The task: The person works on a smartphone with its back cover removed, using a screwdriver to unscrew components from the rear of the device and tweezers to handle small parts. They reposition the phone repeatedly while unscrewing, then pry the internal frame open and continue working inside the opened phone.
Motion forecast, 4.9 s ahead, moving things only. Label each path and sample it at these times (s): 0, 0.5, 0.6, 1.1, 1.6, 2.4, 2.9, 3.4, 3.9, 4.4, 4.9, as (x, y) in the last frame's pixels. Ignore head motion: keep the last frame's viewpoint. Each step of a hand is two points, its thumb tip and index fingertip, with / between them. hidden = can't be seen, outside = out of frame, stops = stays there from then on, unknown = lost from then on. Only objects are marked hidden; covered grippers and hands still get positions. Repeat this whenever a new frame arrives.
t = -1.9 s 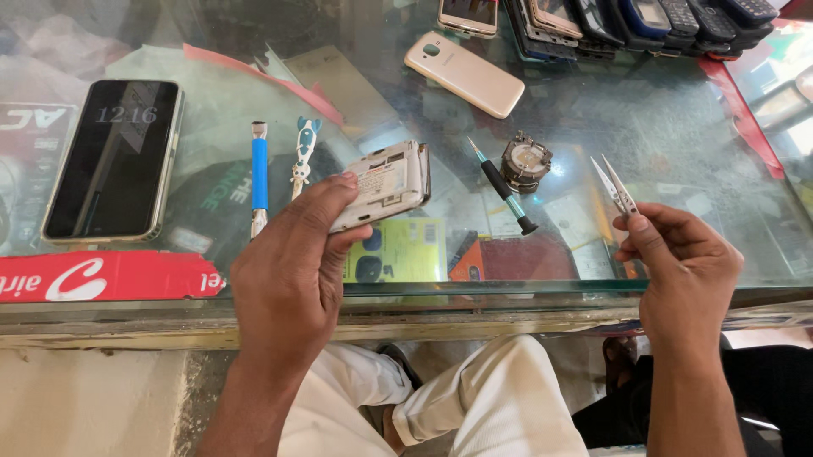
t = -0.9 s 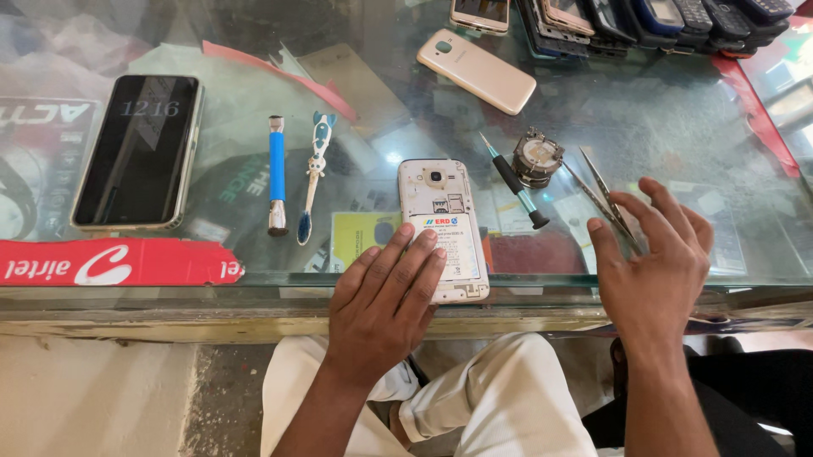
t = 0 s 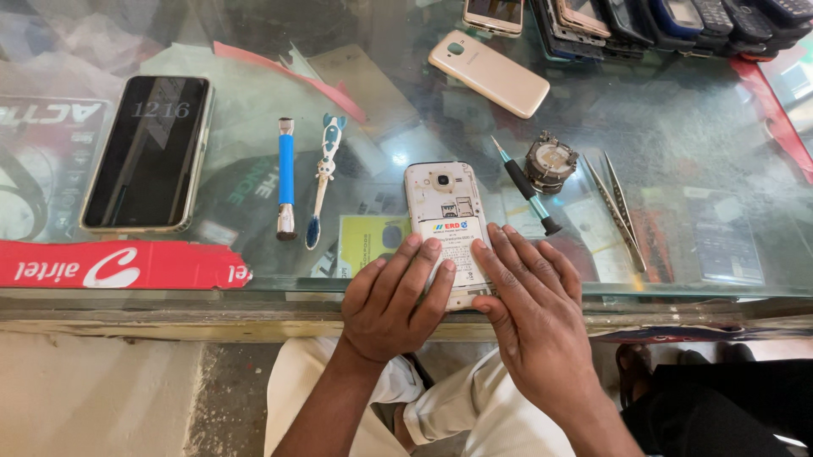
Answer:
black and teal screwdriver: (525, 187) (525, 187) (525, 187) (572, 193) (584, 164) (432, 99) (429, 102) (430, 99) (428, 99) (419, 103) (423, 98)
left hand: (447, 283)/(447, 264) (455, 294)/(442, 270) (454, 300)/(443, 270) (437, 289)/(437, 270) (453, 304)/(435, 272) (456, 301)/(434, 267) stops
right hand: (476, 296)/(479, 240) (514, 273)/(527, 239) (539, 249)/(570, 216) (609, 210)/(628, 196) (615, 140)/(683, 114) (421, 74)/(455, 32) (418, 81)/(447, 37) (414, 74)/(450, 39) (404, 63)/(453, 45) (402, 84)/(436, 46) (404, 123)/(438, 43)

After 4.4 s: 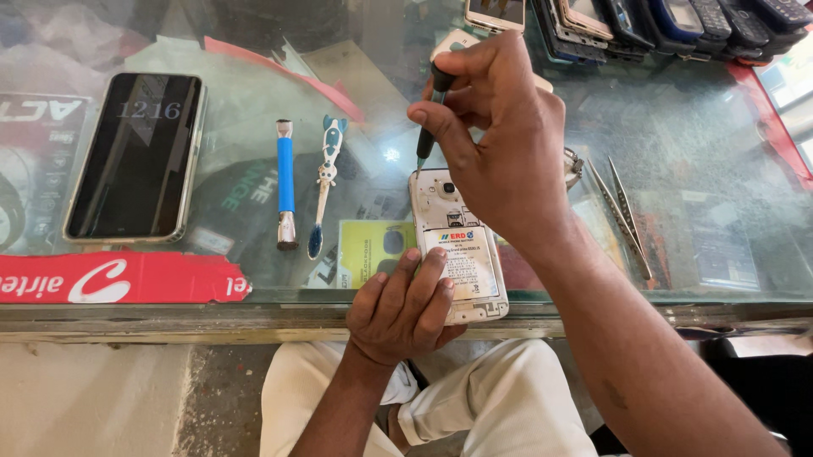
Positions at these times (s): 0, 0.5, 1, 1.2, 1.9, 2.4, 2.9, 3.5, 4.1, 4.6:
right hand: (416, 103)/(454, 65) (413, 139)/(453, 61) (433, 147)/(469, 60) (408, 152)/(459, 50) (416, 156)/(467, 60) (419, 153)/(464, 50) (433, 152)/(474, 50) (424, 148)/(469, 47) (413, 150)/(465, 50) (426, 150)/(469, 50)

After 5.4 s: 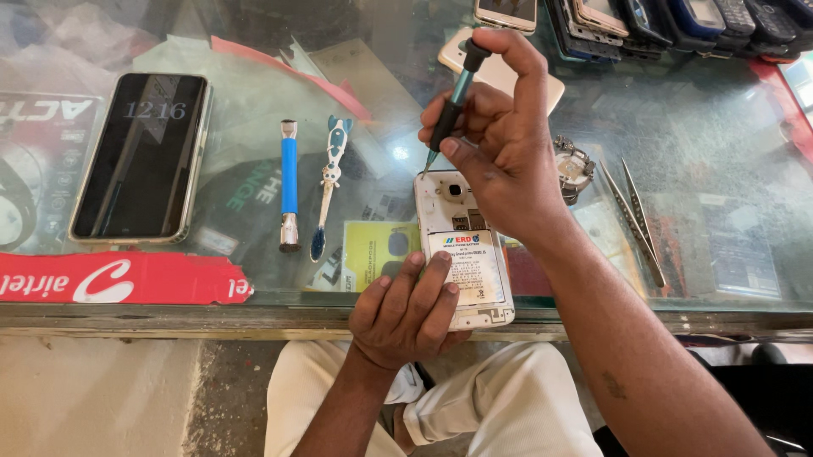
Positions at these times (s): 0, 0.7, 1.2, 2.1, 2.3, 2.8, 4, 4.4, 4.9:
black and teal screwdriver: (451, 110) (450, 119) (453, 113) (475, 107) (511, 141) (503, 217) (487, 225) stops
left hand: (469, 326)/(446, 287) (469, 325)/(447, 288) (469, 325)/(447, 288) (469, 327)/(447, 289) (467, 328)/(445, 292) (474, 322)/(455, 259) (414, 305)/(426, 240) (424, 190)/(424, 181) (418, 196)/(424, 179)
right hand: (436, 143)/(484, 44) (421, 155)/(474, 59) (445, 146)/(488, 53) (444, 133)/(530, 63) (480, 151)/(588, 110) (486, 229)/(484, 199) (473, 229)/(480, 198) stops

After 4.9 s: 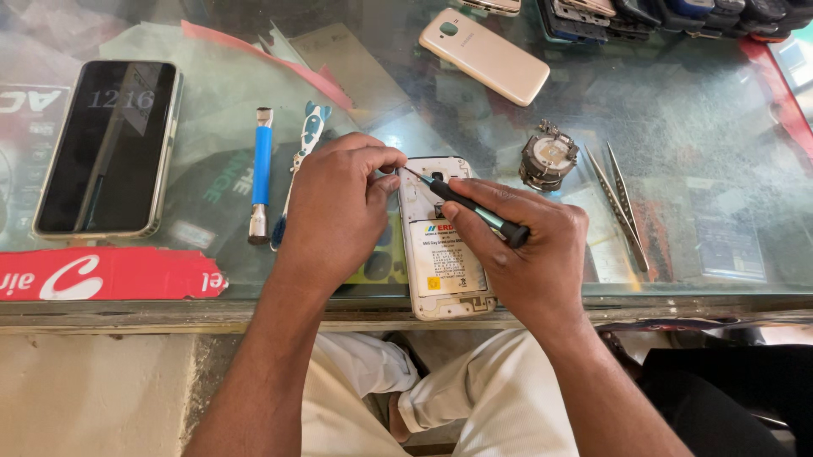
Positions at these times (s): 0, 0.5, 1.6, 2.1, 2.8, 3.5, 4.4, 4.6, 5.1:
black and teal screwdriver: (464, 203) (460, 209) (456, 223) (451, 222) stops
left hand: (394, 182)/(400, 164) (403, 182)/(404, 169) (410, 179)/(406, 173) stops
right hand: (452, 209)/(459, 178) (455, 217)/(457, 191) (448, 229)/(444, 202) (446, 230)/(440, 205) (450, 229)/(441, 204) (447, 230)/(435, 208) (449, 231)/(440, 206) (447, 233)/(435, 212) (446, 233)/(434, 212)

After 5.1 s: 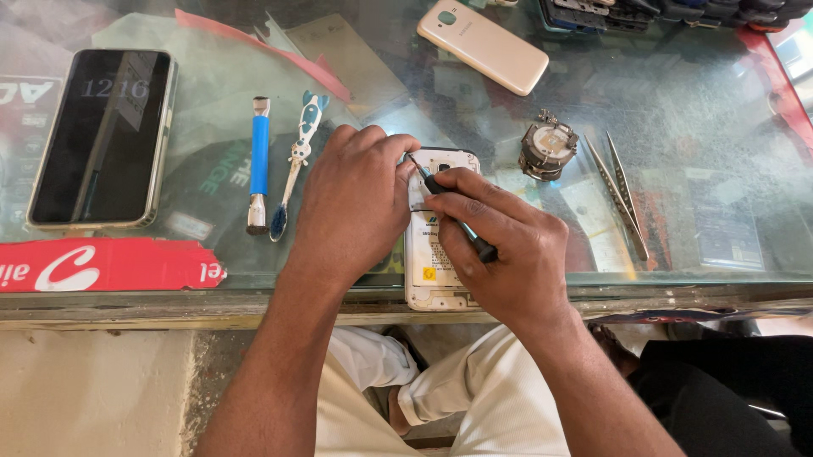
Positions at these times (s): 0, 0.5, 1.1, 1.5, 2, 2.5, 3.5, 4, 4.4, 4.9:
right hand: (446, 217)/(434, 195) (447, 216)/(435, 194) (448, 213)/(439, 191) (447, 219)/(435, 196) (449, 213)/(439, 191) (447, 220)/(435, 197) (448, 218)/(436, 196) (449, 216)/(440, 193) (447, 219)/(436, 196) (454, 207)/(448, 185)

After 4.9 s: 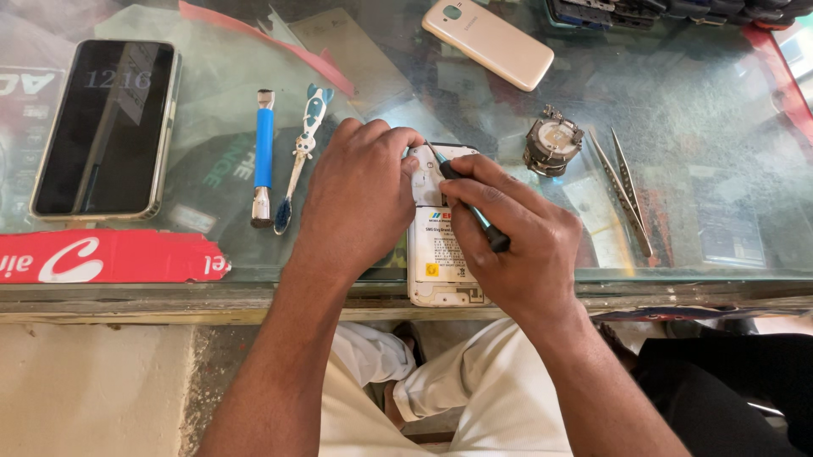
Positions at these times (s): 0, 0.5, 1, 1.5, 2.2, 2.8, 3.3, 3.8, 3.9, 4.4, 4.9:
metal tweezers: (625, 194) (625, 194) (625, 194) (625, 194) (625, 194) (625, 194) (620, 178) (458, 184) (451, 184) (454, 171) (452, 169)
black and teal screwdriver: (466, 196) (544, 217) (544, 210) (546, 204) (546, 204) (546, 204) (546, 204) hidden hidden hidden hidden
left hand: (413, 161)/(416, 147) (410, 156)/(411, 150) (395, 152)/(398, 140) (413, 145)/(403, 149) (400, 159)/(397, 149) (415, 175)/(415, 149) (418, 221)/(416, 186) (408, 244)/(415, 210) (407, 240)/(413, 210) (405, 235)/(413, 211) (403, 232)/(410, 210)
right hand: (459, 202)/(453, 180) (519, 216)/(536, 204) (524, 249)/(537, 204) (466, 319)/(474, 273) (469, 294)/(468, 272) (613, 199)/(651, 173) (614, 192)/(618, 158) (441, 191)/(452, 169) (435, 195)/(448, 173) (439, 183)/(455, 168) (440, 176)/(454, 168)

